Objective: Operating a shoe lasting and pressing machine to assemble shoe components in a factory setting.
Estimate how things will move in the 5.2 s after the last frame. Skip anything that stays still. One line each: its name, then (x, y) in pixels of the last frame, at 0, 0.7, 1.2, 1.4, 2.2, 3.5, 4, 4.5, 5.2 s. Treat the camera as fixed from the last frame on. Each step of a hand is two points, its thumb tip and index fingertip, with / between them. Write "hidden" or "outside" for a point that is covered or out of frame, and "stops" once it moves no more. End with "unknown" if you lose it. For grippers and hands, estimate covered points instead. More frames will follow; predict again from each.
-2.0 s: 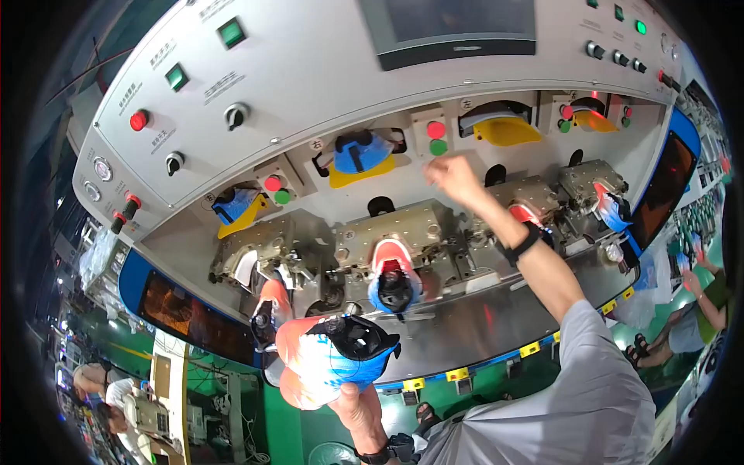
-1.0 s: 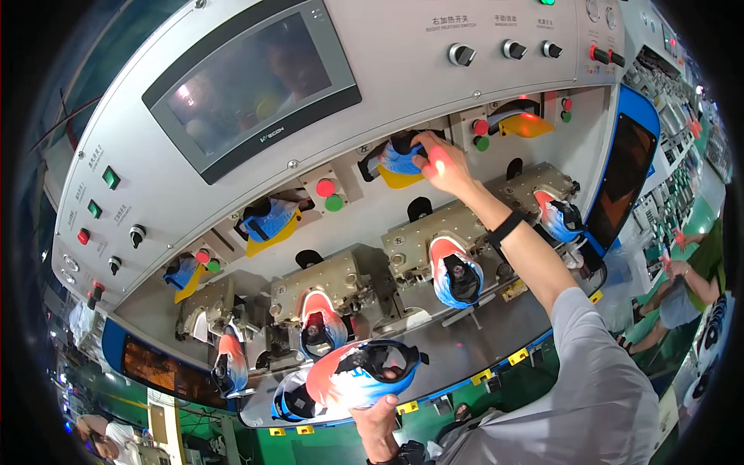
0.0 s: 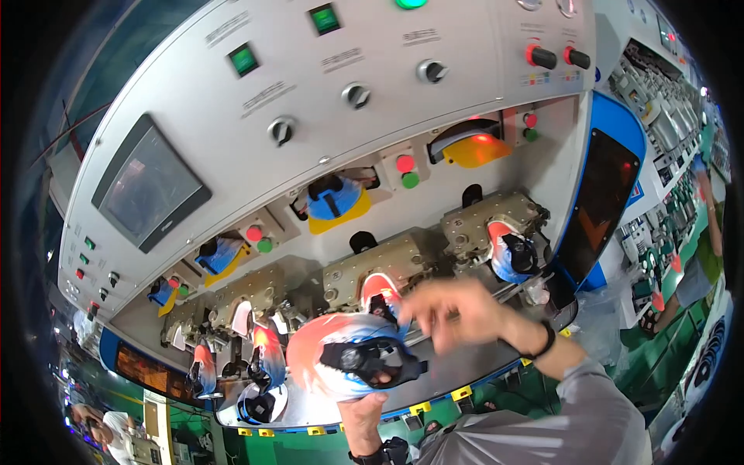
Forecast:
blue and coral shoe upper: (352, 357) (473, 139) (460, 142) (459, 141) (466, 140) stops
blue and coral shoe upper: (267, 355) (267, 355) (267, 355) (267, 355) (267, 355) (267, 355) (267, 355) (228, 393) outside
blue and coral shoe upper: (382, 299) (382, 299) (382, 299) (383, 309) (378, 312) (386, 326) (280, 452) (207, 448) outside
left hand: (388, 396)/(369, 372) (363, 361)/(371, 365) (362, 344)/(371, 352) (362, 341)/(373, 349) (353, 338)/(367, 337) (404, 366)/(396, 353) outside/(295, 447) (236, 464)/(233, 451) outside
right hand: (425, 345)/(409, 319) (484, 138)/(491, 134) (474, 141)/(479, 134) (470, 139)/(472, 130) (509, 172)/(509, 177) (520, 277)/(518, 268) (368, 392)/(362, 379) (252, 417)/(257, 405) (206, 419)/(199, 407)

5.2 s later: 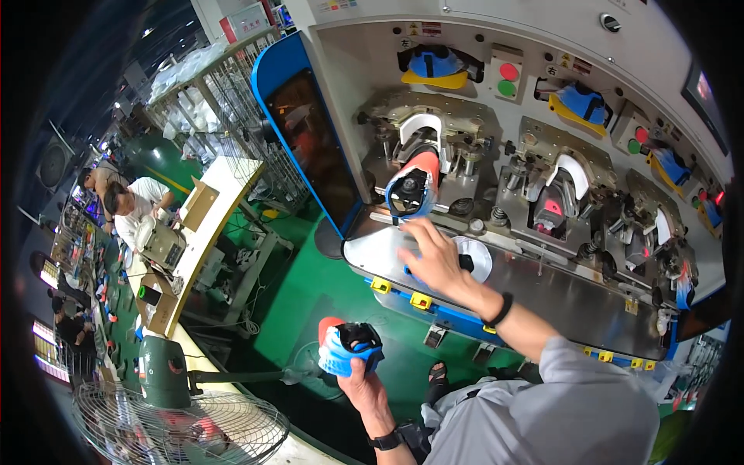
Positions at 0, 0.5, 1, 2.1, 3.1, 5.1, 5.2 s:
blue and coral shoe upper: (414, 184) (464, 263) (603, 320) (656, 347) outside outside outside
blue and coral shoe upper: (350, 346) (402, 308) (591, 324) hidden hidden hidden hidden
blue and coral shoe upper: (344, 360) (388, 320) hidden hidden hidden hidden hidden
blue and coral shoe upper: (685, 285) (685, 285) (685, 285) (672, 378) outside outside outside
left hand: (358, 362)/(343, 340) (419, 341)/(411, 313) (589, 344)/(576, 316) (643, 389)/(644, 373) outside outside outside
right hand: (402, 253)/(406, 230) (501, 305)/(507, 286) (608, 362)/(618, 340) (660, 397)/(662, 390) outside outside outside

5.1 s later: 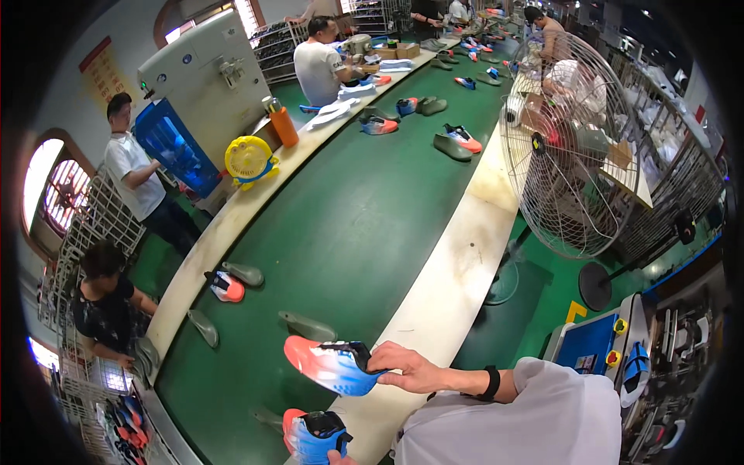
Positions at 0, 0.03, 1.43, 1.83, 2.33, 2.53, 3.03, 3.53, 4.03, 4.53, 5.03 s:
blue and coral shoe upper: (316, 435) (316, 436) hidden (347, 208) (385, 173) (434, 145) (440, 153) stops
blue and coral shoe upper: hidden hidden hidden hidden (337, 259) (338, 279) (330, 297) (328, 324) (311, 341) (322, 350) (322, 350)
blue and coral shoe upper: hidden hidden hidden hidden (333, 234) (332, 260) (326, 272) (299, 360) (301, 458) (265, 420) (259, 427)
blue and coral shoe upper: (334, 364) (331, 370) (426, 111) (426, 111) (426, 111) (426, 111) (426, 111) (426, 111) (426, 111) (426, 111) hidden
left hand: outside outside (344, 242)/(342, 251) (354, 226)/(342, 228) (341, 244)/(341, 245) (350, 275)/(336, 272) (341, 287)/(331, 280) (358, 347)/(347, 347) (307, 460)/(309, 452) (273, 449)/(282, 439) outside
right hand: (381, 379)/(371, 369) (379, 383)/(369, 374) (420, 147)/(425, 135) (368, 217)/(359, 205) (414, 187)/(414, 179) (445, 166)/(444, 152) (379, 268)/(370, 256) (368, 336)/(364, 320) (339, 364)/(327, 354) (394, 379)/(376, 371) (349, 404)/(336, 405)

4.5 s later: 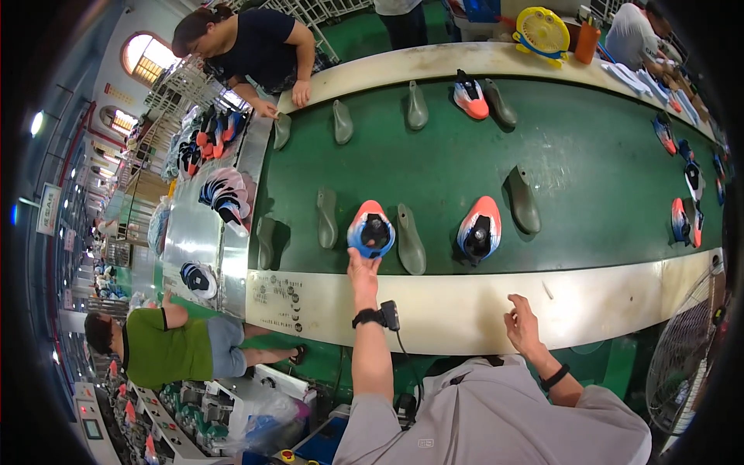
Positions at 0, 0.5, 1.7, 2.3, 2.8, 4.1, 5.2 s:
left hand: (343, 257)/(359, 255) (338, 338)/(345, 336) outside/(471, 462) (573, 444)/(566, 438) (592, 444)/(588, 439) outside outside
right hand: (505, 317)/(506, 298) (454, 294)/(446, 284) (316, 360)/(311, 356) unknown

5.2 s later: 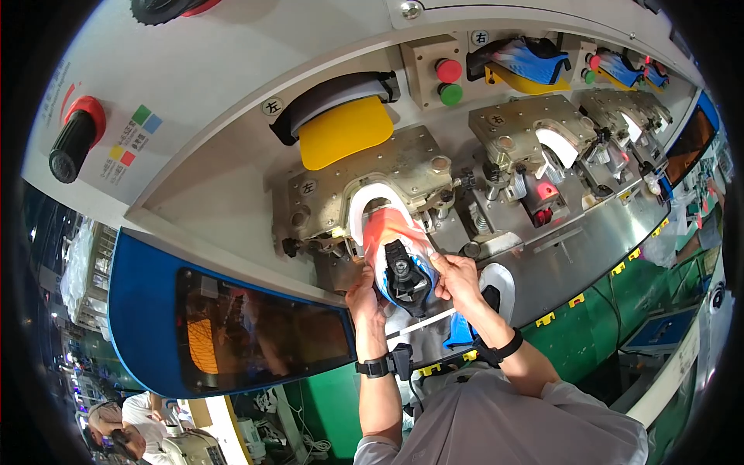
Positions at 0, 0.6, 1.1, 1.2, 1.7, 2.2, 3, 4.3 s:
blue and coral shoe upper: (525, 60) (525, 60) (525, 60) (525, 60) (525, 60) (580, 220) (536, 204) (528, 210)
left hand: (366, 266)/(372, 265) (368, 266)/(371, 260) (368, 266)/(374, 270) (370, 265)/(376, 268) (339, 331)/(344, 330) (536, 251)/(542, 234) (507, 212)/(511, 211) (495, 215)/(501, 214)
right hand: (433, 254)/(432, 269) (433, 253)/(431, 267) (430, 257)/(426, 271) (431, 259)/(427, 272) (559, 93)/(562, 79) (613, 274)/(614, 260) (566, 199)/(562, 214) (557, 202)/(556, 216)

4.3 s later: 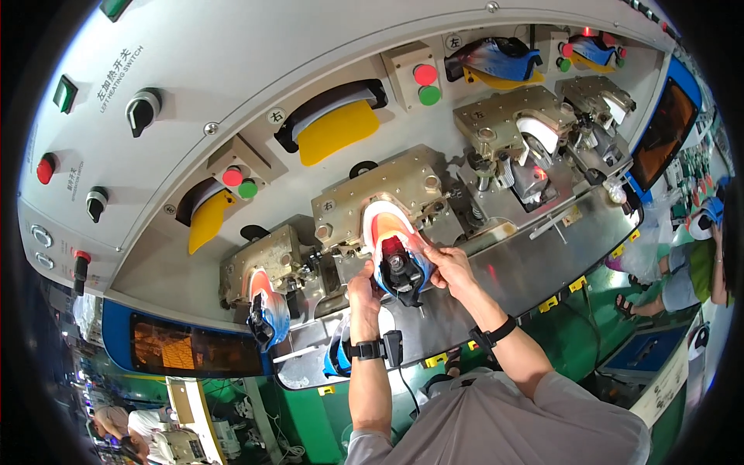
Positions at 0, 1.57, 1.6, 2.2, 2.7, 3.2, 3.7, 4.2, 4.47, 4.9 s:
blue and coral shoe upper: (500, 59) (546, 218) (546, 216) (534, 187) (531, 188) (526, 193) (527, 198) (547, 185) stops
blue and coral shoe upper: (593, 49) (593, 49) (593, 49) (593, 49) (593, 49) (593, 49) (593, 49) (595, 49) (610, 83) (609, 176)
left hand: (366, 262)/(375, 260) (512, 236)/(516, 228) (513, 233)/(517, 226) (501, 201)/(507, 202) (499, 205)/(503, 204) (491, 207)/(497, 206) (498, 209)/(503, 207) (526, 225)/(528, 233) (603, 176)/(595, 178) (605, 178)/(604, 173)
right hand: (427, 246)/(428, 261) (601, 232)/(590, 234) (601, 217)/(589, 225) (555, 185)/(553, 202) (552, 188)/(553, 202) (549, 190)/(549, 203) (549, 193)/(547, 206) (611, 52)/(611, 43) (628, 109)/(628, 100) (648, 180)/(644, 181)

